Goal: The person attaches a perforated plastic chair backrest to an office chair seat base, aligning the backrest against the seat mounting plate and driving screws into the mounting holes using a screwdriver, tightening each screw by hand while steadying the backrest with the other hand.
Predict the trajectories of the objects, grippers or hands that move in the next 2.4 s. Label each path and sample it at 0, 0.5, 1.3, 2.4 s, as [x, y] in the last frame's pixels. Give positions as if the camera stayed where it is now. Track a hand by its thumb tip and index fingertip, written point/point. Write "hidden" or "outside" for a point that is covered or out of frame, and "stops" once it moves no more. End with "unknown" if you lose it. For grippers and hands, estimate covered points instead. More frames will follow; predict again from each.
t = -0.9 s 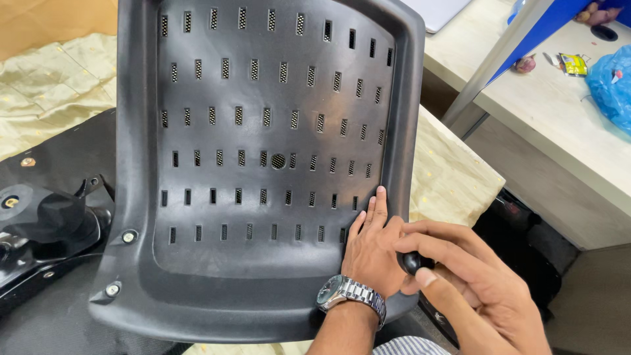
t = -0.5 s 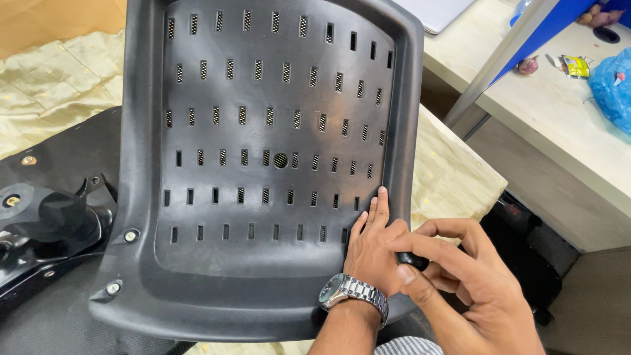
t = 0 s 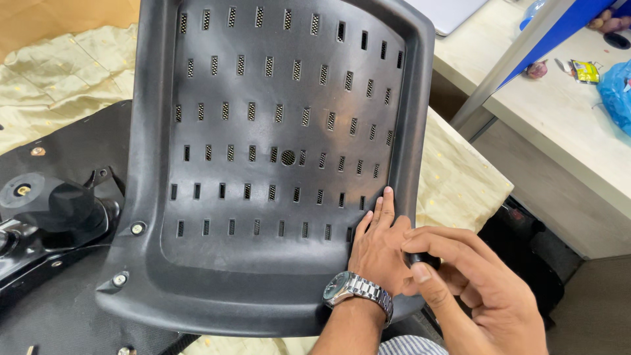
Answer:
black-handled screwdriver: [421, 260] [415, 271] [430, 263] [408, 265]
left hand: [421, 270]/[408, 233] [410, 257]/[399, 222] [408, 249]/[401, 238] [410, 265]/[401, 236]
right hand: [417, 270]/[408, 245] [402, 285]/[407, 256] [415, 265]/[419, 245] [406, 279]/[400, 251]

